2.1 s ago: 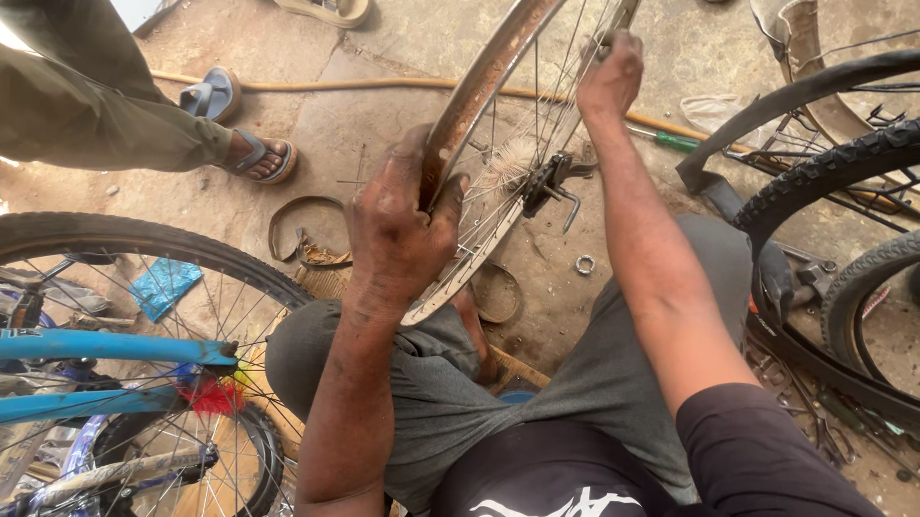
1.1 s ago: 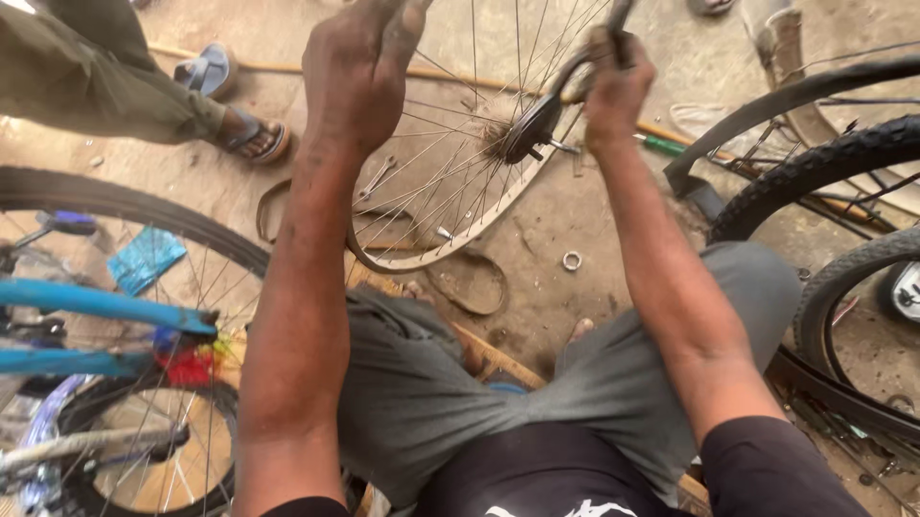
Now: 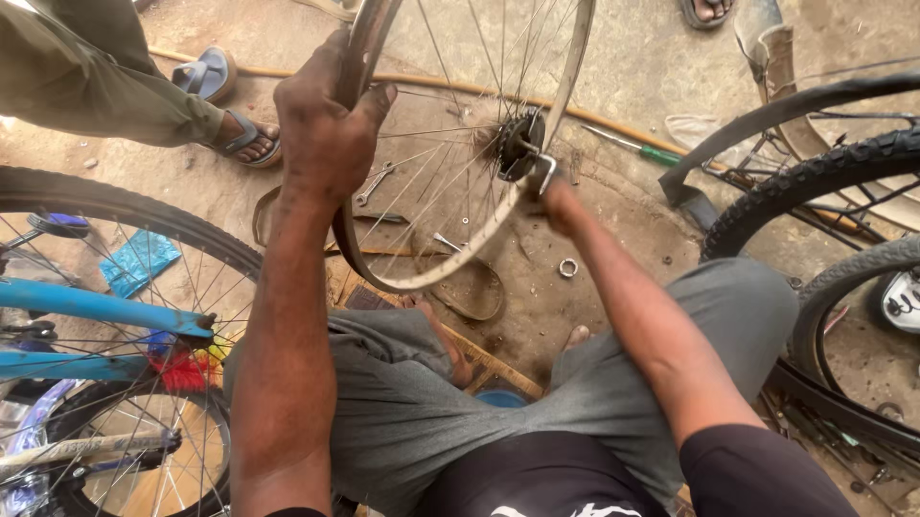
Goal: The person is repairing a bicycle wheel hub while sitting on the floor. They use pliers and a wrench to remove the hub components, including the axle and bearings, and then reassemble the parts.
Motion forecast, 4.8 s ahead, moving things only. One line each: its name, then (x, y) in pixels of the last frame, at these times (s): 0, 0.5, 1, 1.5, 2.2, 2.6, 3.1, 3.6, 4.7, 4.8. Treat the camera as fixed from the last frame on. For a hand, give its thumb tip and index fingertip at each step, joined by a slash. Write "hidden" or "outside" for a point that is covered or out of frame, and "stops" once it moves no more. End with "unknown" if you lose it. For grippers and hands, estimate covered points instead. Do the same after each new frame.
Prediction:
rusty spoked bicycle wheel: (486, 139) (517, 156) (549, 173) (560, 150) (550, 143) (548, 145) (560, 143) (551, 134) (570, 146) (570, 146)
long-handled freewheel remover wrench: (535, 169) (600, 99) (677, 88) (646, 97) (648, 88) (656, 89) (654, 91) (658, 90) stops
left hand: (386, 89)/(358, 28) (450, 121)/(478, 113) (475, 241)/(472, 249) (468, 211)/(476, 226) (471, 196)/(493, 230) (435, 216)/(440, 217) (490, 200)/(515, 216) (481, 223)/(487, 234) (501, 205)/(524, 243) (475, 182)/(519, 218)
right hand: (529, 175)/(523, 183) (626, 36)/(616, 65) (682, 62)/(648, 72) (681, 49)/(658, 89) (672, 39)/(650, 78) (679, 40)/(660, 81) (673, 40)/(654, 79) (691, 33)/(670, 72) stops

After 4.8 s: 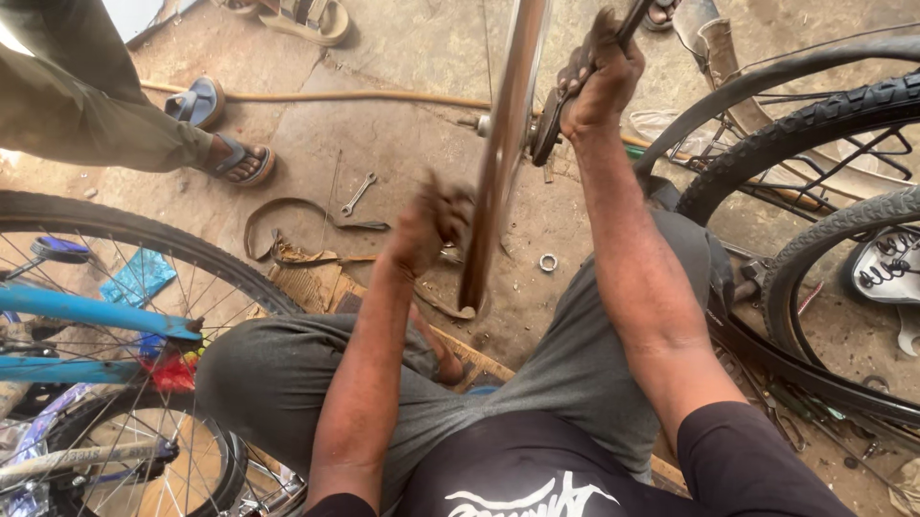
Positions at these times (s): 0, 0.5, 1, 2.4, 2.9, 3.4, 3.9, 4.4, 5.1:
rusty spoked bicycle wheel: (509, 129) (509, 124) (519, 126) (502, 144) (491, 151) (484, 149) (468, 150) (418, 125) (412, 131)
long-handled freewheel remover wrench: (589, 75) (607, 75) (600, 72) (565, 83) (554, 80) (535, 98) (568, 101) (400, 80) (472, 257)
left hand: (423, 167)/(470, 200) (473, 229)/(477, 237) (391, 194)/(404, 207) (400, 177)/(422, 186) (418, 188)/(405, 133) (451, 118)/(412, 72) (415, 119)/(378, 62) (354, 70)/(334, 39) (356, 68)/(327, 46)
right hand: (602, 21)/(594, 58) (627, 17)/(611, 56) (637, 14)/(617, 57) (609, 16)/(595, 55) (578, 19)/(574, 58) (568, 46)/(563, 73) (607, 53)/(589, 71) (465, 90)/(463, 123) (476, 268)/(478, 262)

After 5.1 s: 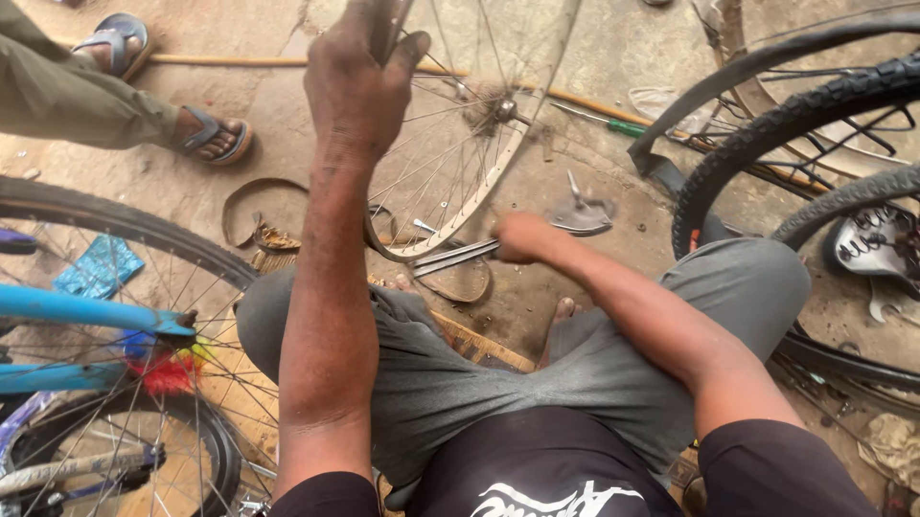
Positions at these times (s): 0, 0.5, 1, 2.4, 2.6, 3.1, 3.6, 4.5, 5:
rusty spoked bicycle wheel: (477, 106) (477, 96) (484, 101) (467, 119) (467, 117) (474, 107) (449, 121) (518, 129) (559, 131)
long-handled freewheel remover wrench: (520, 237) (599, 227) (623, 240) stops
dusty bristly hub-cleaner brush: (484, 109) (484, 109) (484, 109) (484, 109) (484, 131) (494, 123) (490, 127) stops
left hand: (424, 38)/(391, 14) (439, 12)/(409, 14) (546, 19)/outside outside/(366, 26) outside/(376, 16) (428, 35)/outside (529, 17)/(496, 40) (543, 30)/outside (558, 74)/(589, 2)
right hand: (497, 251)/(497, 245) (583, 237)/(599, 251) (589, 171)/(592, 161) (503, 142)/(503, 124) (523, 117)/(518, 117) (526, 105)/(527, 105) (475, 159)/(473, 162) (503, 148)/(512, 117) (499, 131)/(499, 136)

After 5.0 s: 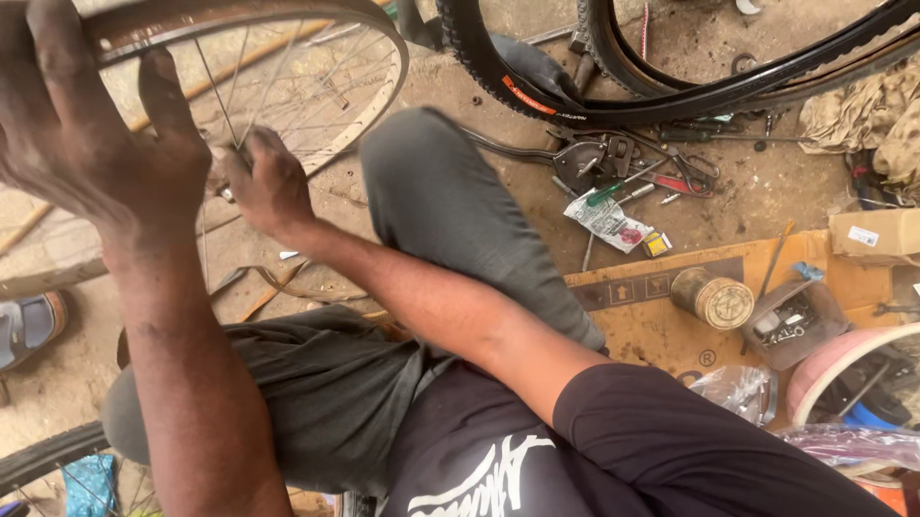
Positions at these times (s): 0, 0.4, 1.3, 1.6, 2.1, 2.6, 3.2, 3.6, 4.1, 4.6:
rusty spoked bicycle wheel: (201, 151) (190, 148) (205, 157) (206, 156) (188, 157) (202, 160) (191, 165) (208, 155) (213, 168) (215, 158)
metal pliers: hidden hidden hidden hidden hidden hidden hidden (539, 156) (312, 202) (291, 211)
dusty bristly hub-cleaner brush: (218, 158) (206, 153) (232, 149) (252, 148) (227, 147) (227, 147) hidden hidden hidden hidden
left hand: (144, 95)/(49, 14) (185, 177)/(166, 170) (224, 179)/(211, 159) (215, 178)/(214, 152) (208, 172)/(199, 147) (203, 179)/(197, 156) (201, 181)/(200, 155) (229, 174)/(217, 166) (237, 183)/(238, 173) (229, 174)/(228, 161)
right hand: (227, 153)/(239, 153) (209, 143)/(223, 141) (250, 142)/(236, 124) (264, 114)/(260, 101) (449, 74)/(457, 64) (565, 141)/(570, 144) (549, 166)/(563, 156) (528, 163)/(541, 149) (351, 242)/(334, 230) (306, 244)/(294, 216)

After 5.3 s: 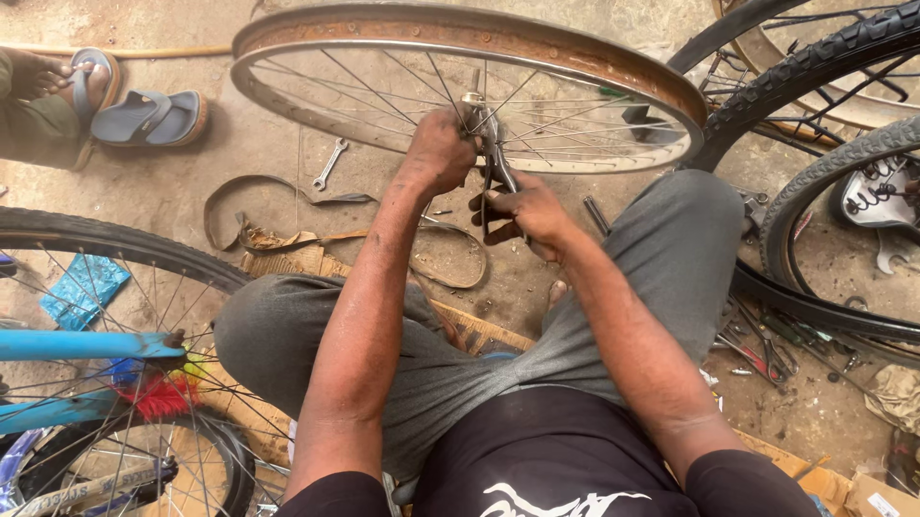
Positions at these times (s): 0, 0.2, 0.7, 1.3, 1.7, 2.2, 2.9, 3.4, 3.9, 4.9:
rusty spoked bicycle wheel: (473, 115) (475, 113) (474, 111) (465, 99) (464, 103) (465, 97) (468, 100) (455, 91) (460, 104) (442, 95)
metal pliers: (494, 169) (498, 168) (501, 166) (497, 175) (492, 225) (471, 194) stops
dusty bristly hub-cleaner brush: hidden hidden hidden hidden hidden (494, 117) (489, 108) (475, 99) (476, 114) (471, 90)
left hand: (478, 136)/(476, 133) (483, 134)/(480, 131) (481, 131)/(475, 129) (467, 123)/(469, 121) (459, 108)/(468, 110) (474, 122)/(468, 109) (478, 114)/(462, 95) (472, 111)/(453, 104) (472, 116)/(461, 102) (461, 105)/(445, 111)
right hand: (490, 195)/(483, 176) (484, 193)/(483, 174) (471, 183)/(470, 178) (479, 196)/(492, 196) (493, 227)/(504, 224) (510, 164)/(514, 133) (503, 94)/(500, 93) (485, 107)/(487, 104) (542, 42)/(530, 55) (481, 98)/(478, 88)

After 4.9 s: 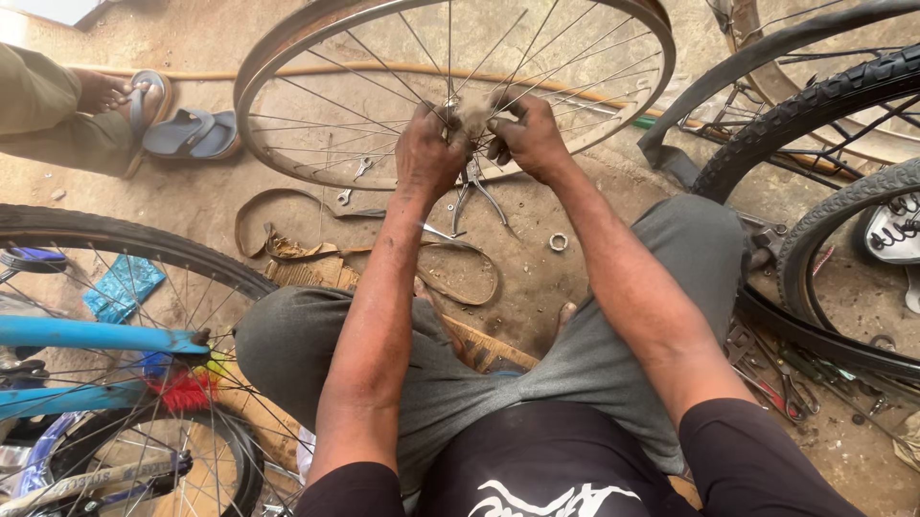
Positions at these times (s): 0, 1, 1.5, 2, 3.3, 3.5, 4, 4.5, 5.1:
rusty spoked bicycle wheel: (454, 115) (443, 119) (442, 114) (450, 114) (455, 144) (449, 138) (431, 142) (471, 124) (464, 126)
dusty bristly hub-cleaner brush: (479, 111) (552, 202) (558, 257) stops
left hand: (470, 124)/(456, 129) (443, 112)/(435, 128) (404, 127)/(411, 131) (456, 144)/(459, 143) (442, 120)/(443, 106) (467, 115)/(438, 81) (393, 89)/(404, 88) (458, 81)/(450, 85) (450, 113)/(439, 99)
right hand: (490, 119)/(488, 110) (584, 161)/(582, 143) (452, 212)/(446, 202) (490, 128)/(485, 125) (483, 163)/(492, 159) (489, 157)/(487, 156) (606, 161)/(598, 162) (700, 110)/(643, 104) (649, 98)/(657, 104)

